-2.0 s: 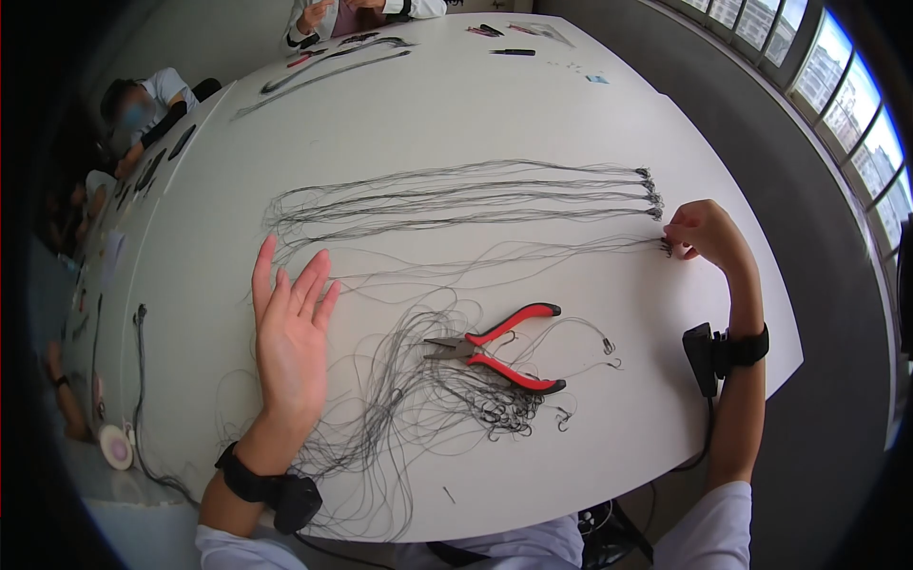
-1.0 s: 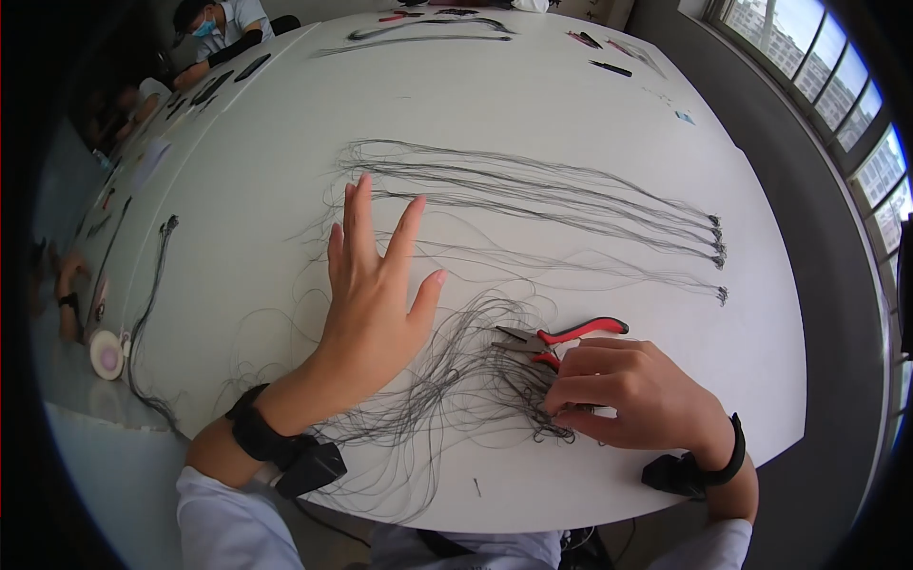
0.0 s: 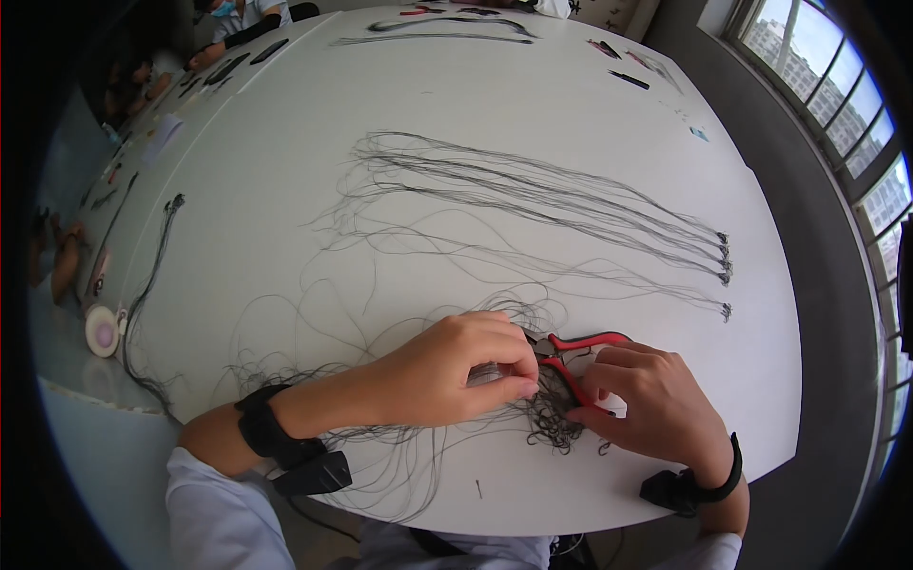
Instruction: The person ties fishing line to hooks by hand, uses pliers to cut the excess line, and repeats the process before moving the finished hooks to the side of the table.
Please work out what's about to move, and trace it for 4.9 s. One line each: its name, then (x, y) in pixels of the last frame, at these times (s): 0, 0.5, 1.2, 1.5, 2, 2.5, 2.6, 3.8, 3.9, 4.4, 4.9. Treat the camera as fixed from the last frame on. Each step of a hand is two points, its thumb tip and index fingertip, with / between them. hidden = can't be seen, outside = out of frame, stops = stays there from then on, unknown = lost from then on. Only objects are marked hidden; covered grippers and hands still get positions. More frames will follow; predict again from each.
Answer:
red-handled pliers: (565, 356) (585, 345) (581, 339) stops
fishing hook with line: hidden hidden (537, 393) (549, 374) (559, 355) (563, 359) (562, 358) (565, 404) (591, 390) (608, 365) (560, 347)
left hand: (526, 391)/(519, 386) (521, 382)/(522, 397) (522, 375)/(525, 390) (528, 371)/(515, 388) (528, 356)/(526, 381) (530, 371)/(535, 394) (531, 370)/(534, 395) (539, 372)/(534, 395) (533, 382)/(533, 406) (515, 388)/(510, 424) (483, 266)/(485, 303)
right hand: (582, 411)/(600, 395) (614, 376)/(626, 365) (559, 405)/(556, 396) (566, 407)/(567, 402) (595, 371)/(591, 372) (600, 367)/(593, 363) (596, 367)/(589, 361) (584, 395)/(583, 401) (637, 339)/(627, 360) (678, 299)/(660, 319) (578, 377)/(581, 369)

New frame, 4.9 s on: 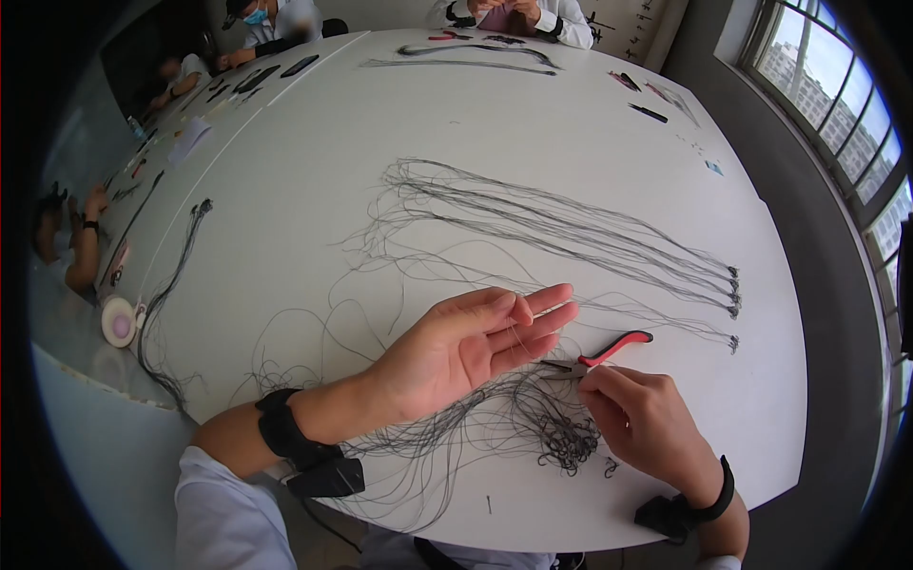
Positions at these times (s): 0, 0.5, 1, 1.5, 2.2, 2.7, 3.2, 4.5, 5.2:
fishing hook with line: (576, 373) (606, 399) (571, 380) (558, 414) (567, 402) (561, 401) (564, 402) (539, 369) (535, 350)
left hand: (511, 297)/(512, 330) (550, 411)/(560, 425) (527, 318)/(544, 353) (547, 417)/(557, 425) (550, 406)/(566, 420) (548, 404)/(565, 415) (549, 404)/(560, 413) (529, 369)/(535, 388) (518, 355)/(529, 366)
right hand: (591, 401)/(593, 394) (654, 381)/(648, 388) (586, 396)/(592, 393) (563, 428)/(580, 417) (587, 406)/(588, 395) (578, 404)/(578, 392) (587, 405)/(579, 399) (612, 392)/(627, 372) (590, 397)/(615, 386)

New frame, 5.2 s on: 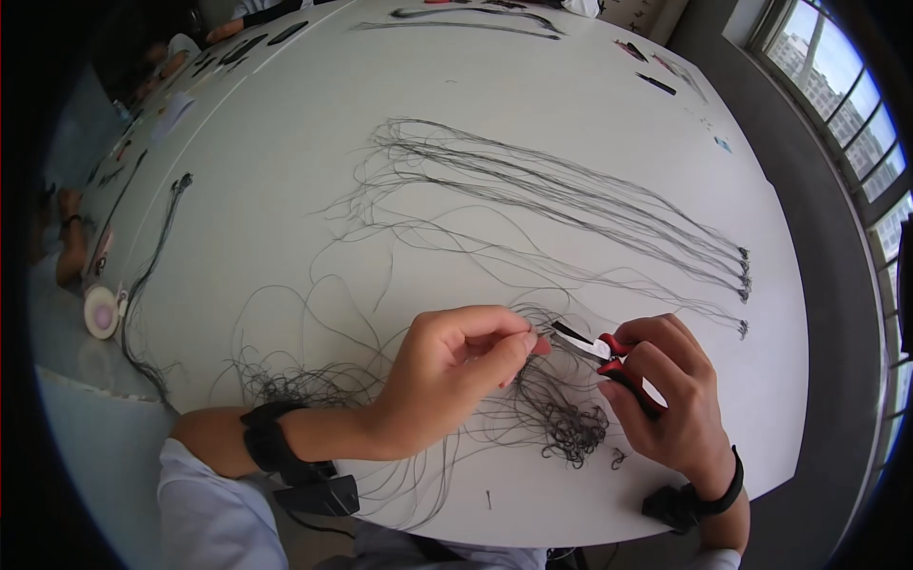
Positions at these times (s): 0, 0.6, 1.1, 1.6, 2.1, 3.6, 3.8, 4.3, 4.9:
red-handled pliers: (613, 358) (609, 366) (607, 365) (614, 363) (582, 406) (573, 411) stops
fishing hook with line: (544, 335) (542, 332) (542, 328) (544, 323) (578, 388) (566, 293) (568, 295) (568, 298) (578, 295)
left hand: (524, 340)/(535, 353) (527, 341)/(538, 356) (531, 334)/(538, 357) (526, 321)/(536, 346) (555, 381)/(561, 399) (412, 202)/(428, 213) (421, 205)/(432, 215) stops
right hand: (602, 387)/(631, 376) (592, 384)/(620, 383) (596, 378)/(618, 380) (607, 379)/(630, 379) (578, 415)/(597, 396) (723, 302)/(720, 307) (668, 300)/(668, 298) (584, 293)/(590, 297) (595, 294)/(599, 295)

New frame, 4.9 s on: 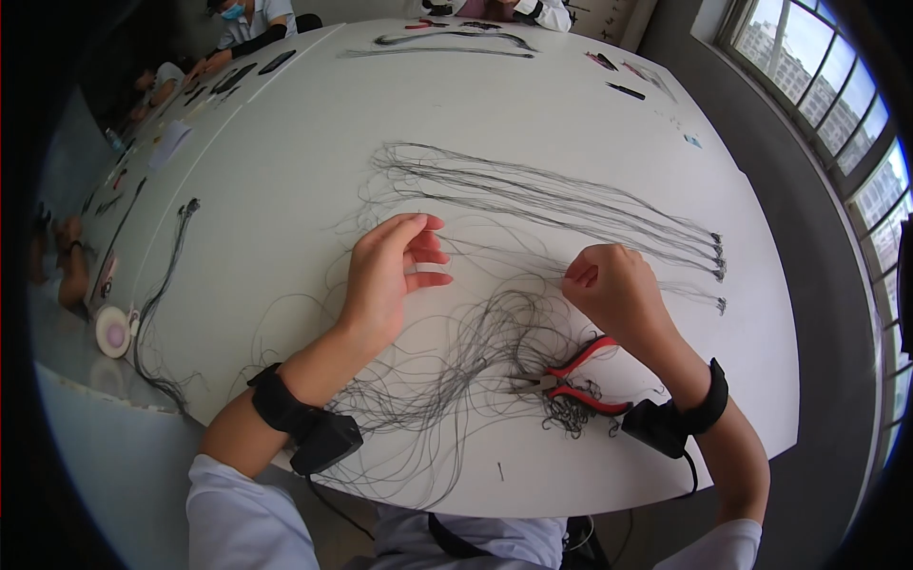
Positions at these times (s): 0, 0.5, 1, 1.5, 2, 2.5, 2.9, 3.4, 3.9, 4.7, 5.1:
red-handled pliers: (566, 382) (566, 382) (566, 382) (566, 382) (566, 382) (566, 382) (566, 382) (558, 384) (544, 465) (536, 473) (538, 477)
fishing hook with line: (559, 282) (581, 269) (537, 250) (536, 238) (578, 249) (572, 279) hidden hidden hidden hidden hidden
left hand: (420, 218)/(436, 227) (406, 210)/(419, 220) (396, 204)/(415, 210) (383, 199)/(401, 208) (375, 208)/(389, 215) (399, 210)/(395, 189) (496, 284)/(496, 279) (511, 347)/(514, 341) (517, 405)/(530, 380) (500, 370)/(504, 360) (510, 367)/(510, 359)
right hand: (575, 283)/(579, 284) (633, 285)/(631, 282) (634, 261)/(625, 255) (671, 246)/(669, 247) (714, 287)/(711, 287) (723, 299)/(721, 298) (653, 326)/(654, 315) (593, 363)/(591, 345) (592, 435)/(580, 421) (588, 449)/(587, 440) (605, 337)/(604, 329)

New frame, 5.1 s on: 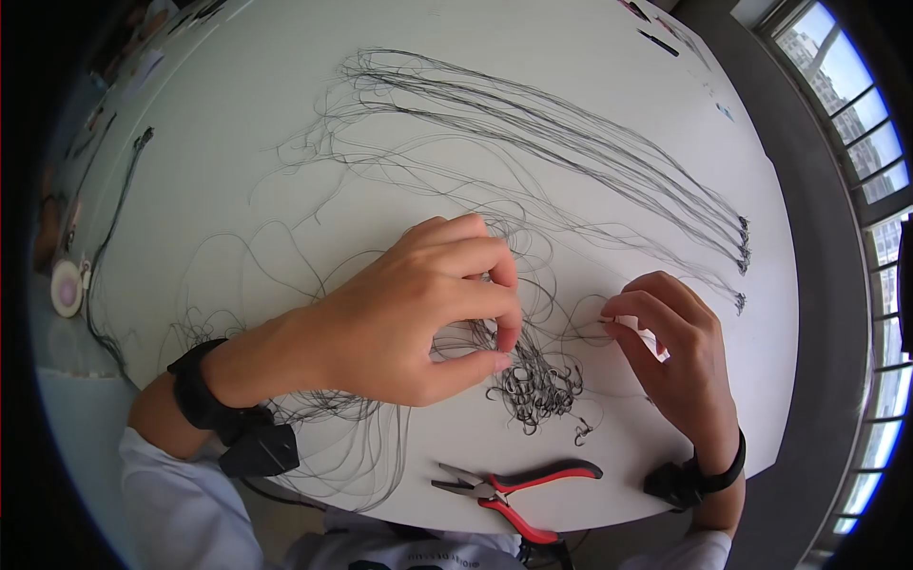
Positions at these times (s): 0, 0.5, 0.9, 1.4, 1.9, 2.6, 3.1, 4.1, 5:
fishing hook with line: (605, 321) (573, 367) (568, 368) (588, 386) (600, 359) (526, 442) (637, 306) (628, 369) (654, 401)
left hand: (487, 357)/(489, 347) (527, 369)/(549, 335) (533, 377)/(535, 356) (526, 390)/(557, 369) (518, 312)/(525, 333) (529, 261)/(530, 288) (513, 320)/(554, 367) (551, 354)/(565, 373) (529, 367)/(561, 369)
right hand: (618, 326)/(621, 317) (589, 364)/(593, 355) (589, 376)/(586, 352) (601, 384)/(608, 343) (605, 365)/(599, 346) (547, 475)/(540, 468) (674, 288)/(670, 297) (686, 340)/(672, 349) (747, 381)/(732, 371)

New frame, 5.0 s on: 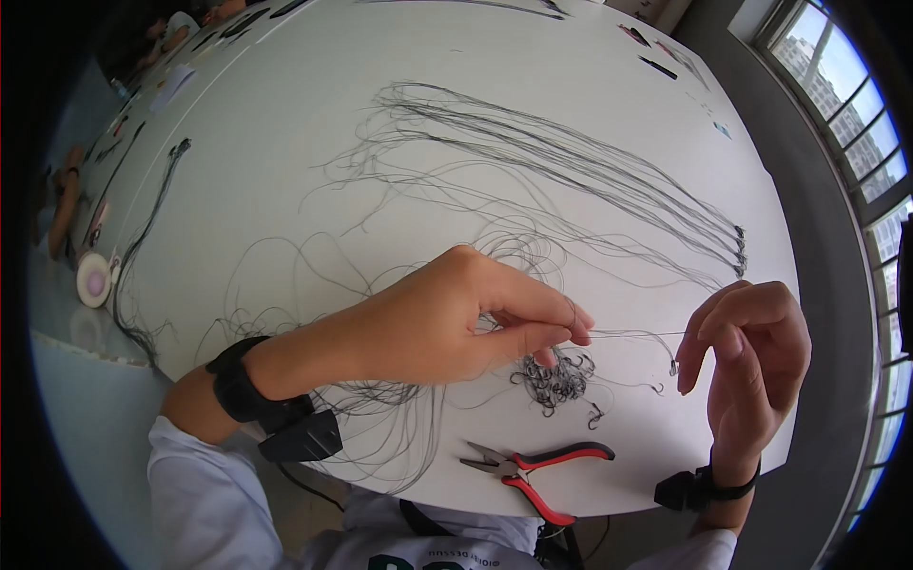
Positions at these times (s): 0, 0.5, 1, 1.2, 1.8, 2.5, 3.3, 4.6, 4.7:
fishing hook with line: (639, 333) (633, 283) (537, 381) (581, 357) (573, 346) (575, 359) (572, 343) (566, 350) (567, 350)
left hand: (548, 339)/(573, 343) (548, 319)/(568, 348) (548, 263)/(581, 291) (563, 324)/(576, 348) (554, 358)/(565, 379) (551, 368)/(562, 387) (549, 350)/(560, 352) (525, 357)/(540, 349) (525, 360)/(539, 350)
right hand: (717, 329)/(705, 325) (712, 254)/(703, 254) (560, 384)/(564, 380) (591, 366)/(604, 360) (605, 353)/(596, 337) (595, 360)/(591, 347) (589, 350)/(589, 331) (580, 353)/(573, 338) (578, 354)/(571, 341)

